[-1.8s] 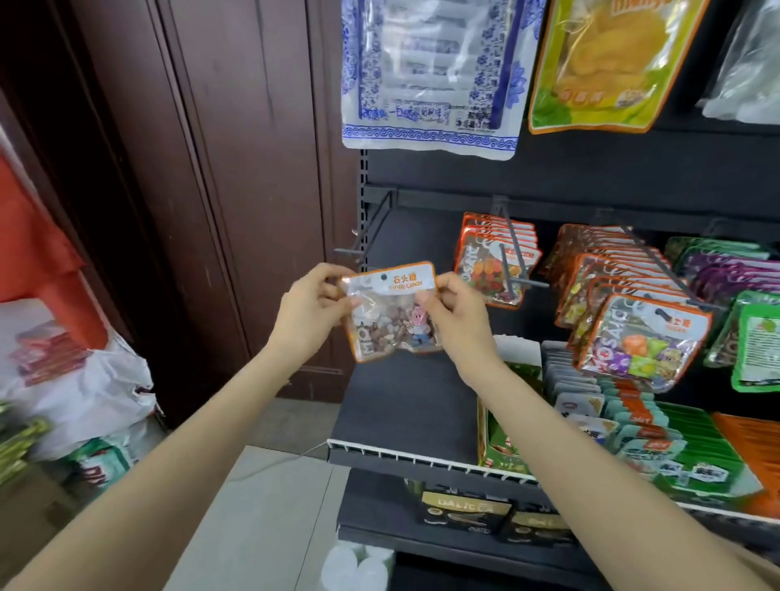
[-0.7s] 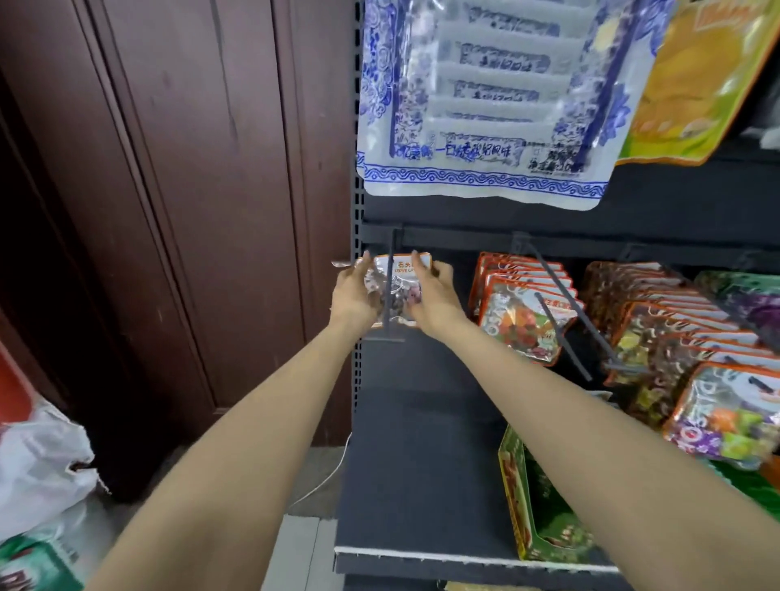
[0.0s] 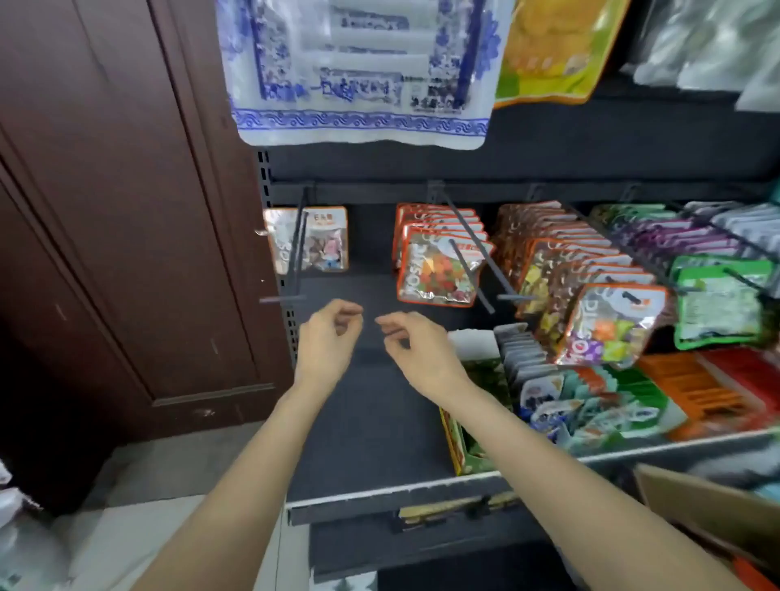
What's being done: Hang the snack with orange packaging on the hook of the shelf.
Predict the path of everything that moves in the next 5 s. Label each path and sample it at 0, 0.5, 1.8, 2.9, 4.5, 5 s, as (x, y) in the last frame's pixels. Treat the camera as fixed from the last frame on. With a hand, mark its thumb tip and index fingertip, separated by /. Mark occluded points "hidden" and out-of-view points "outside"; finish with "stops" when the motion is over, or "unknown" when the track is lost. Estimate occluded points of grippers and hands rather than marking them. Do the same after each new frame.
orange-edged fruit gummy packet: hidden hidden outside (544, 400) (456, 275) (464, 268)
orange-edged colorful bean candy packet: hidden hidden outside (493, 450) (423, 378) (490, 351)
left hand: (350, 313)/(355, 311) (686, 536)/(697, 535) outside/(773, 533) (486, 431)/(474, 415) (405, 334)/(399, 340) (469, 312)/(478, 295)
right hand: (385, 332)/(370, 312) (724, 569)/(697, 557) outside (547, 421)/(551, 412) (482, 282)/(485, 280) (518, 317)/(515, 290)

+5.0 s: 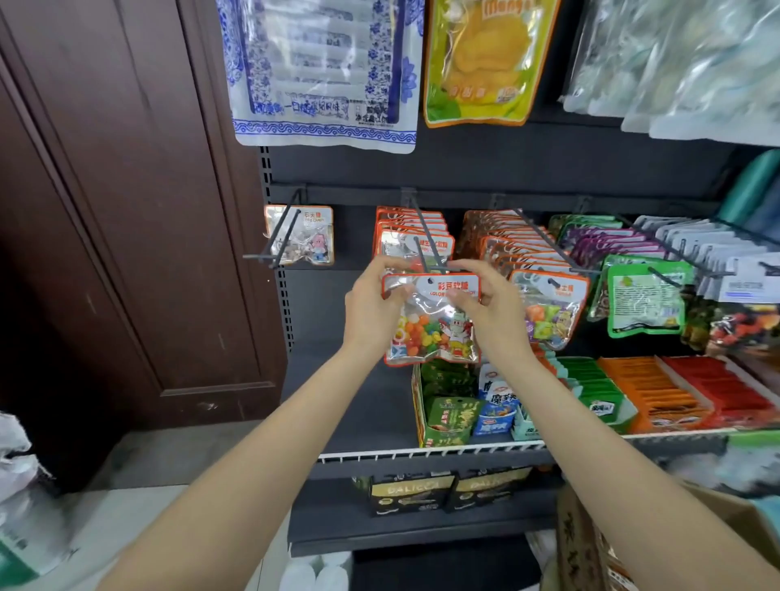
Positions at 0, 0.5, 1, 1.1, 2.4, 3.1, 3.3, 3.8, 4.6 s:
orange-edged colorful bean candy packet: (431, 319) (432, 324) (431, 319) (430, 320) (415, 266) stops
orange-edged stone candy packet: hidden hidden hidden hidden hidden outside outside (696, 499) (287, 320)
orange-edged stone candy packet: hidden hidden hidden hidden hidden outside outside (689, 435) (194, 361)
left hand: (410, 283)/(414, 267) (413, 288)/(417, 279) (411, 282)/(414, 274) (409, 283)/(412, 273) (602, 501)/(603, 494) outside outside/(664, 582) (676, 427)/(640, 429) (177, 295)/(197, 299)
right hand: (449, 289)/(449, 267) (453, 293)/(448, 269) (453, 288)/(448, 271) (453, 288)/(450, 271) (634, 547)/(620, 521) outside outside (732, 455)/(734, 464) (318, 284)/(315, 304)

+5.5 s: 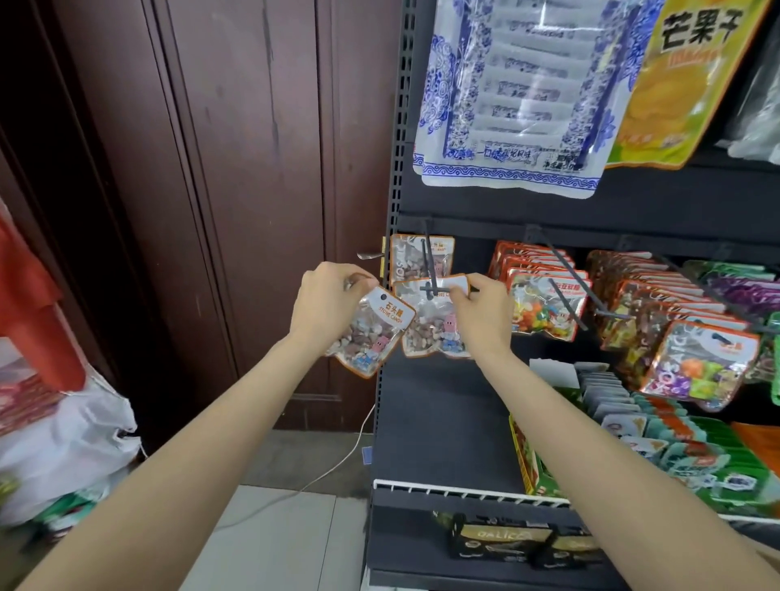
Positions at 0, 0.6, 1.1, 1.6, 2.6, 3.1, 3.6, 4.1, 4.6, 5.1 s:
orange-edged stone candy packet: (435, 317) (425, 263) (426, 263) (426, 263) hidden hidden hidden hidden hidden hidden
orange-edged stone candy packet: (369, 331) (385, 316) (416, 343) (428, 334) (419, 268) stops
left hand: (368, 278)/(375, 281) (386, 263)/(389, 267) (410, 293)/(414, 297) (412, 289)/(415, 294) (395, 239)/(404, 237) (434, 309)/(437, 308) outside outside outside outside
right hand: (456, 286)/(449, 296) (443, 246)/(445, 249) (444, 298)/(436, 313) (446, 290)/(443, 298) (441, 244)/(436, 239) (487, 316)/(480, 309) outside outside outside outside

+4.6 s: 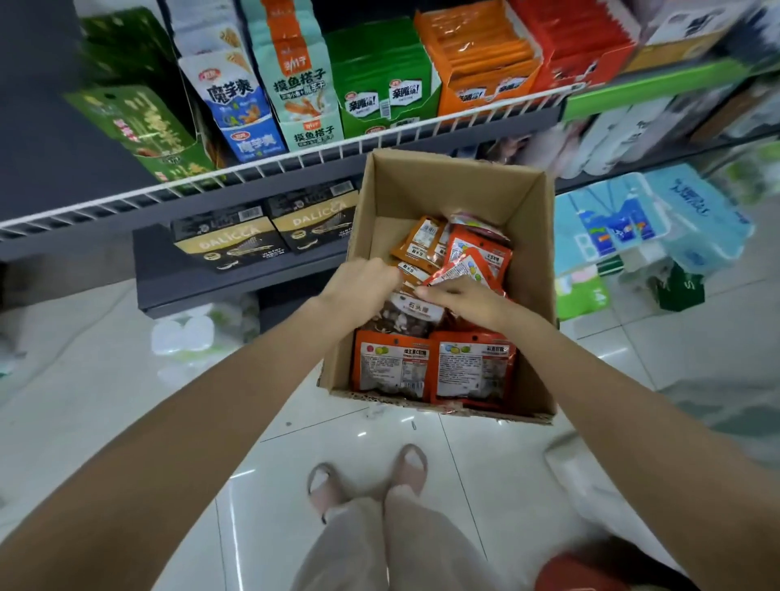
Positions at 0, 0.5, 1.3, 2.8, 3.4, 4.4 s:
orange-edged stone candy packet: (406, 316) (405, 278) outside outside outside outside
left hand: (383, 288)/(387, 288) (390, 241)/(392, 242) outside outside outside outside
right hand: (413, 298)/(415, 307) (426, 259)/(442, 266) outside outside outside outside

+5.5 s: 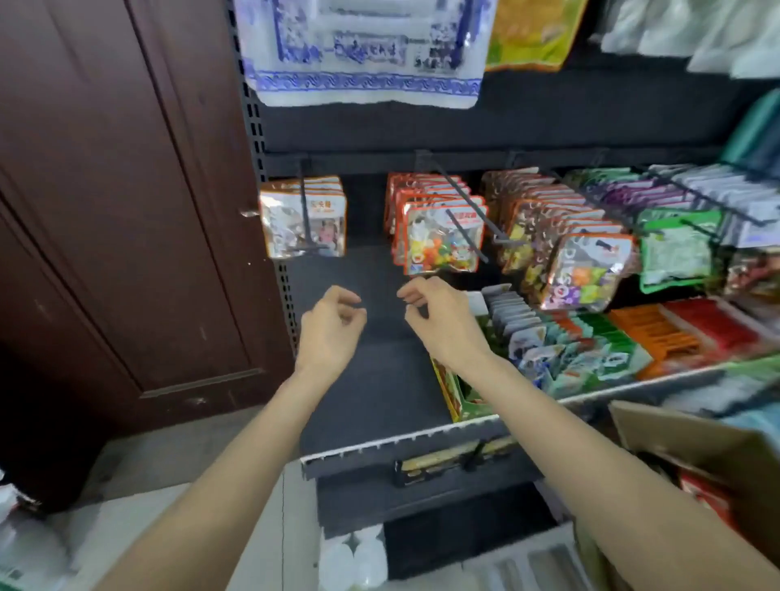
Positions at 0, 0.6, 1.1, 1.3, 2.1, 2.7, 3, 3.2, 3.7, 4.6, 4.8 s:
orange-edged colorful bean candy packet: hidden hidden hidden hidden outside outside (778, 468) (738, 426) (568, 313) (497, 295) (488, 279)
orange-edged berry gummy packet: hidden outside outside outside outside (719, 561) (708, 467) (678, 431) (481, 340) (413, 314) (417, 310)
left hand: (354, 305)/(353, 298) (750, 524)/(746, 514) outside/(709, 588) (710, 589)/(707, 579) (706, 586)/(698, 563) (725, 532)/(727, 527) (737, 444)/(740, 442) (709, 410)/(702, 393) (510, 299)/(498, 301) (433, 264)/(427, 270) (438, 260)/(431, 266)
right hand: (405, 302)/(394, 289) (777, 555)/(758, 532) outside outside/(778, 576) outside outside outside (751, 400)/(740, 396) (579, 284)/(571, 281) (498, 251)/(490, 252) (489, 245)/(483, 244)

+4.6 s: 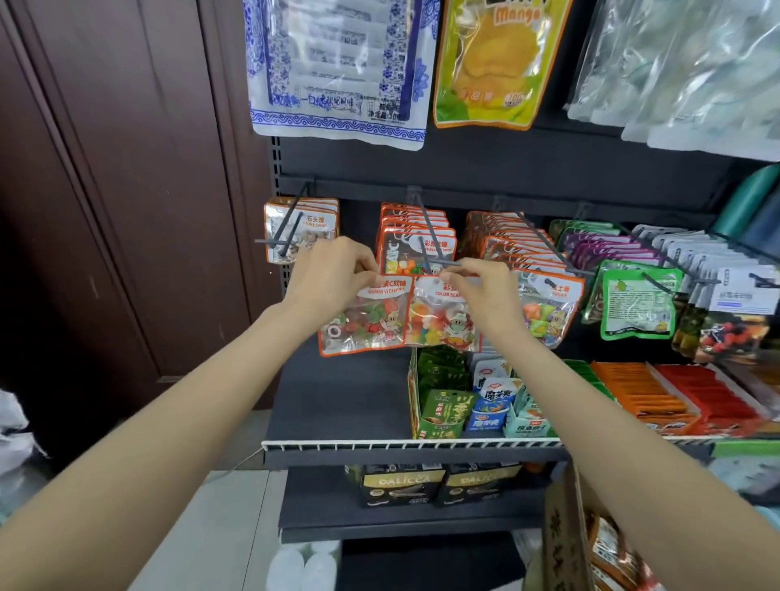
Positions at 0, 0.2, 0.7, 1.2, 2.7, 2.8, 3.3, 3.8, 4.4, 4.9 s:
orange-edged colorful bean candy packet: (444, 313) (441, 299) (414, 256) (424, 248) hidden hidden hidden hidden hidden hidden
orange-edged berry gummy packet: (364, 317) (370, 314) (382, 310) (433, 318) (428, 275) (416, 273) stops
orange snack packet with white label: outside outside outside outside outside outside outside outside (670, 547) (587, 444)
orange snack packet with white label: hidden hidden hidden hidden hidden hidden hidden (696, 571) (723, 528) (676, 462)
left hand: (381, 273)/(375, 278) (386, 271)/(381, 276) (396, 270)/(393, 274) (443, 278)/(437, 279) (403, 268)/(401, 246) (420, 294)/(416, 281) (640, 508)/(641, 505) (665, 584)/(644, 569) (658, 506)/(650, 507) (565, 386)/(556, 384)
right hand: (443, 272)/(439, 273) (439, 267)/(437, 267) (440, 236)/(430, 241) (453, 275)/(437, 282) (454, 262)/(452, 241) (467, 284)/(459, 268) (651, 527)/(637, 517) (688, 588)/(687, 550) (688, 521)/(684, 522) (629, 423)/(601, 384)

